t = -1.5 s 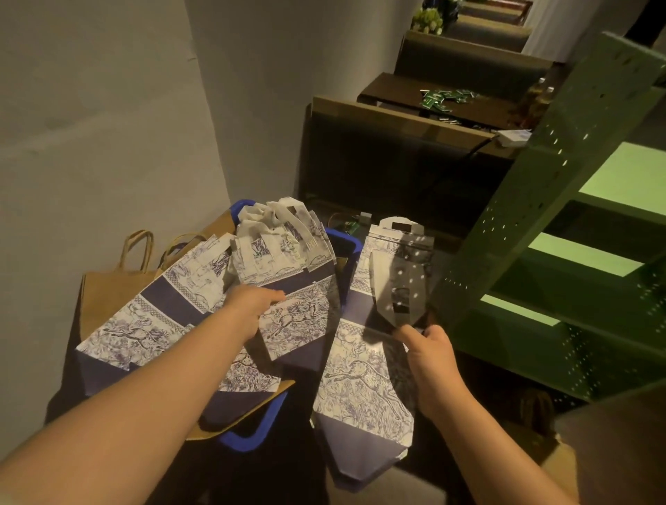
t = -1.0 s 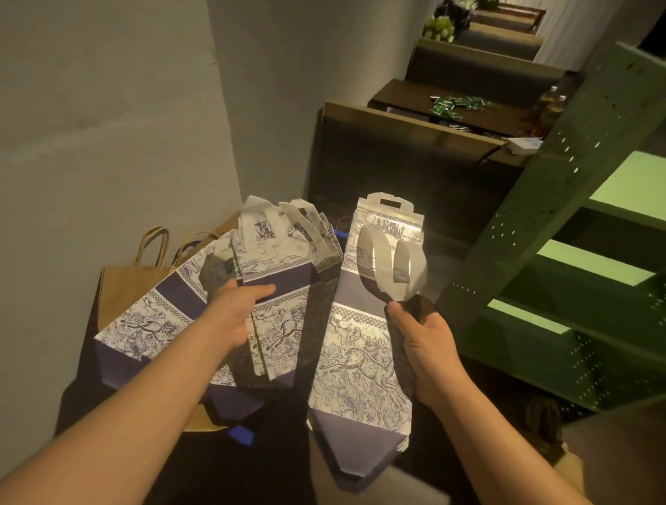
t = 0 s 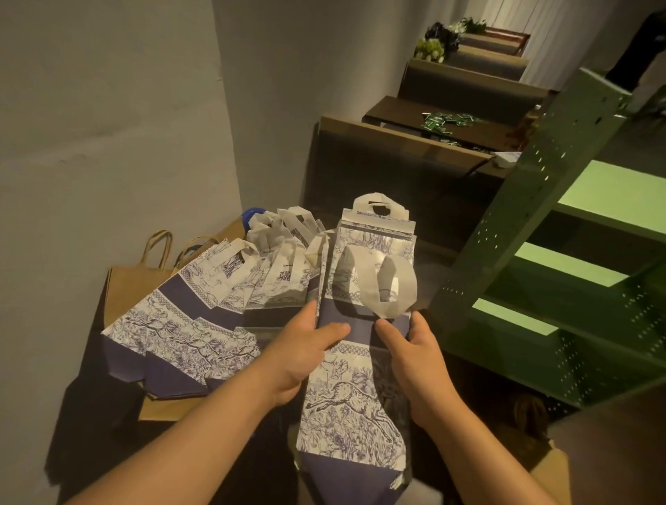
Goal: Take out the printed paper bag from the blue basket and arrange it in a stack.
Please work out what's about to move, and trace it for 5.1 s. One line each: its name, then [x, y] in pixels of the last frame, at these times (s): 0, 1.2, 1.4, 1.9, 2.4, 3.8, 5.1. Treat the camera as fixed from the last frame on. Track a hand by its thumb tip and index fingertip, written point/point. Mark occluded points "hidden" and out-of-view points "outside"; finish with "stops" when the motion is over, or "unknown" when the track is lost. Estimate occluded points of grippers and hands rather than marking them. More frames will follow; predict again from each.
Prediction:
stack of printed paper bags: [359, 359] [365, 364] [364, 368] [364, 369] [357, 344] [351, 357] [370, 356]
purple and white printed bags: [216, 338] [250, 323] [246, 323] [234, 328] [249, 313] hidden hidden
left hand: [347, 324]/[345, 302] [283, 349]/[231, 310] [268, 356]/[226, 309] [238, 318]/[204, 294] [239, 299]/[246, 276] [333, 301]/[327, 294] [286, 285]/[284, 282]
right hand: [375, 318]/[381, 309] [386, 319]/[394, 307] [383, 323]/[389, 312] [384, 326]/[389, 320] [377, 302]/[374, 300] [366, 318]/[374, 301] [381, 330]/[390, 305]

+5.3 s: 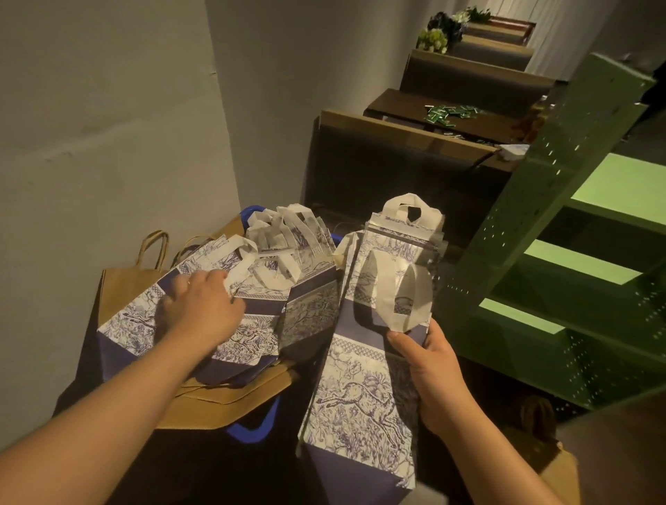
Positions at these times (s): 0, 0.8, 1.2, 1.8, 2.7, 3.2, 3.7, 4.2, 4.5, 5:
stack of printed paper bags: [373, 362] [360, 366] [367, 367] [366, 367] [350, 339] [357, 349] [368, 350] [370, 363] [372, 363] [378, 365]
purple and white printed bags: [170, 307] [210, 294] [235, 323] [235, 318] [282, 284] hidden hidden hidden hidden hidden
purple and white printed bags: hidden hidden hidden hidden [245, 300] [245, 300] [245, 300] [248, 314] [240, 296] [279, 300]
left hand: [241, 298]/[222, 273] [208, 265]/[201, 266] [240, 306]/[215, 302] [235, 300]/[226, 303] [290, 285]/[296, 291] [357, 308]/[327, 279] [285, 276]/[282, 275] [263, 328]/[221, 296] [241, 283]/[223, 279] [274, 301]/[271, 301]
right hand: [387, 333]/[396, 307] [373, 337]/[382, 316] [380, 340]/[389, 317] [380, 337]/[387, 323] [360, 325]/[378, 282] [366, 331]/[377, 311] [384, 322]/[393, 302] [384, 328]/[394, 317] [389, 327]/[400, 319] [398, 329]/[408, 319]

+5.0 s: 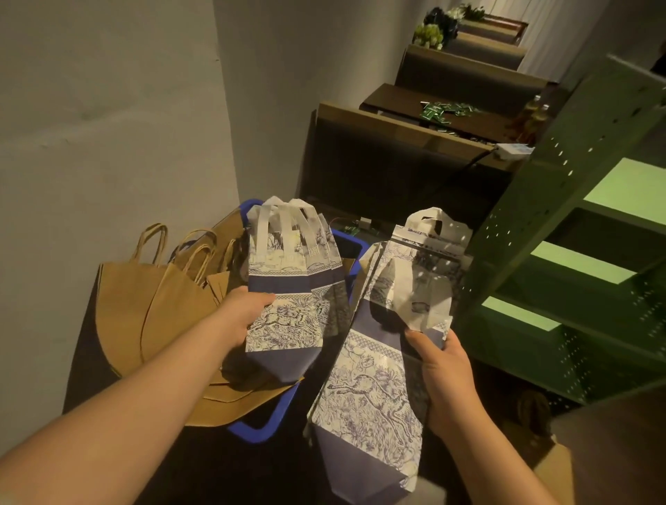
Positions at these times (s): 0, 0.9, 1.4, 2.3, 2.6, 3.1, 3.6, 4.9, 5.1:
stack of printed paper bags: [385, 362] [386, 344] [375, 326] [372, 346] [372, 345] [386, 345] [386, 348] [389, 315] [384, 313]
purple and white printed bags: [284, 297] [283, 306] [310, 291] hidden hidden hidden hidden hidden hidden
purple and white printed bags: [329, 286] [329, 286] [329, 286] [329, 286] [329, 286] [329, 286] [323, 279] [316, 276] [337, 269]
left hand: [277, 298]/[273, 298] [283, 284]/[279, 275] [307, 307]/[312, 279] [355, 302]/[341, 294] [373, 322]/[354, 298] [290, 267]/[289, 278] [306, 300]/[286, 307] [292, 279]/[285, 252] [319, 308]/[314, 286]
right hand: [406, 326]/[415, 316] [407, 316]/[406, 298] [390, 302]/[393, 273] [372, 320]/[390, 308] [373, 316]/[390, 309] [393, 320]/[400, 302] [394, 321]/[409, 319] [410, 293]/[406, 274] [397, 294]/[405, 268]

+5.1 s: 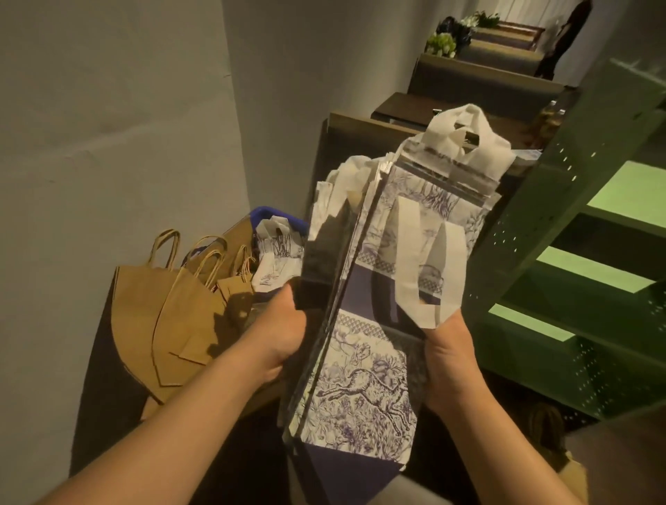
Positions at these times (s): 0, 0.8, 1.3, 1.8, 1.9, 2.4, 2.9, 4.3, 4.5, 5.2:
stack of printed paper bags: [383, 318] [376, 354] [376, 351] [383, 356] [384, 356] [392, 362] [387, 361] [406, 417] [406, 434] [368, 453]
purple and white printed bags: [274, 281] [274, 281] [274, 281] [274, 281] [274, 281] [296, 291] [295, 298] hidden hidden hidden
left hand: [321, 312]/[318, 291] [375, 323]/[351, 303] [381, 324]/[359, 298] [295, 280]/[281, 285] [290, 292]/[263, 298] [283, 317]/[260, 318] [270, 302]/[264, 288] [396, 415]/[381, 377] [407, 404]/[390, 379] [368, 425]/[349, 406]
right hand: [393, 298]/[406, 273] [383, 332]/[399, 300] [378, 325]/[383, 310] [389, 328]/[399, 311] [390, 329]/[400, 314] [398, 337]/[407, 320] [394, 336]/[403, 316] [409, 397]/[421, 366] [405, 418]/[433, 384] [378, 435]/[391, 423]

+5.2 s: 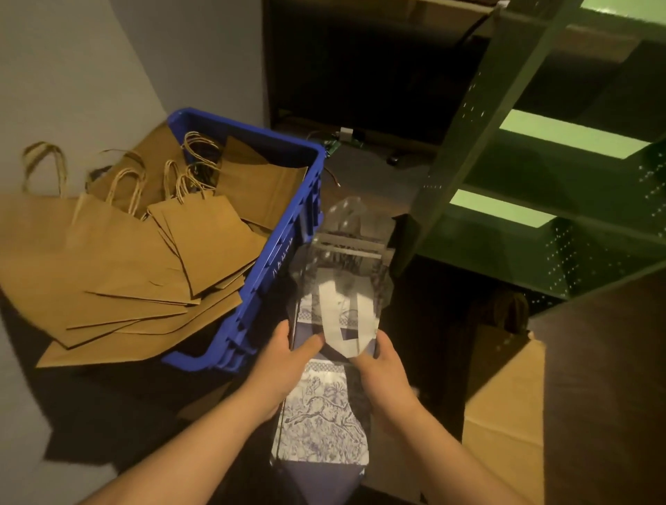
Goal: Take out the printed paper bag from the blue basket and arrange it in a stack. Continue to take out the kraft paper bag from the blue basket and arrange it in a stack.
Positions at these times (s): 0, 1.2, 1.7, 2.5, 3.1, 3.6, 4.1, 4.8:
stack of printed paper bags: [331, 359] [318, 339] stops
stack of kraft paper bags: [206, 242] [206, 242] [206, 242] [206, 242] [206, 242] [206, 242] [209, 227] [207, 217]
left hand: [324, 335]/[307, 319] [274, 354]/[270, 348] [277, 346]/[266, 336] [247, 280]/[263, 281] [98, 248]/[93, 234] [145, 271]/[140, 254] [143, 261]/[138, 247] [135, 250]/[134, 242]
right hand: [334, 344]/[350, 330] [323, 363]/[314, 364] [340, 350]/[344, 349] [293, 246]/[285, 252] [181, 256]/[200, 234] [186, 293]/[209, 253] [203, 274]/[209, 247] [220, 241]/[220, 238]

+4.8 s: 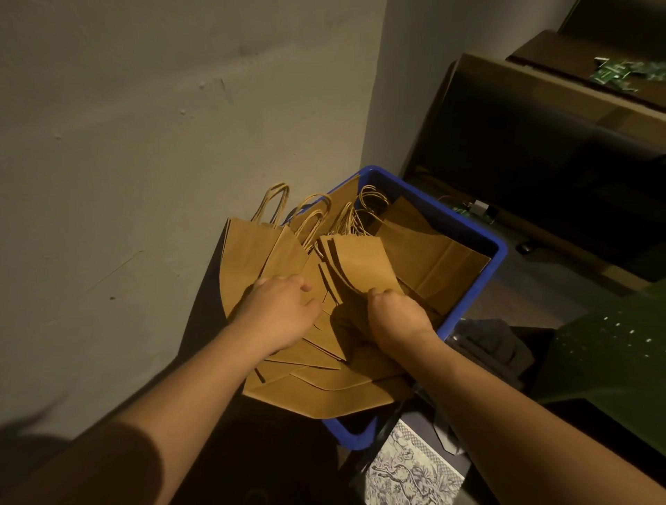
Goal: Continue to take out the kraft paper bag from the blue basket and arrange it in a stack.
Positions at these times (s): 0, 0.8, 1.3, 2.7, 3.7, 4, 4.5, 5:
stack of kraft paper bags: [364, 271] [353, 260] [383, 301] [380, 313] [376, 319] [375, 305] [374, 281] [379, 321]
brown kraft paper bags: [264, 273] [264, 273] [264, 273] [277, 284] [280, 285] [266, 272] [284, 265] hidden
left hand: [319, 296]/[313, 283] [345, 276]/[344, 258] [370, 260]/[355, 245] [248, 272]/[254, 278] [267, 273]/[262, 275] [248, 248]/[214, 183] [287, 231]/[291, 202] [383, 256]/[340, 230]
right hand: [382, 307]/[378, 301] [365, 319]/[368, 301] [419, 294]/[415, 288] [409, 305]/[414, 291] [408, 312]/[408, 295] [410, 301]/[399, 283] [414, 283]/[402, 260] [413, 311]/[422, 266]

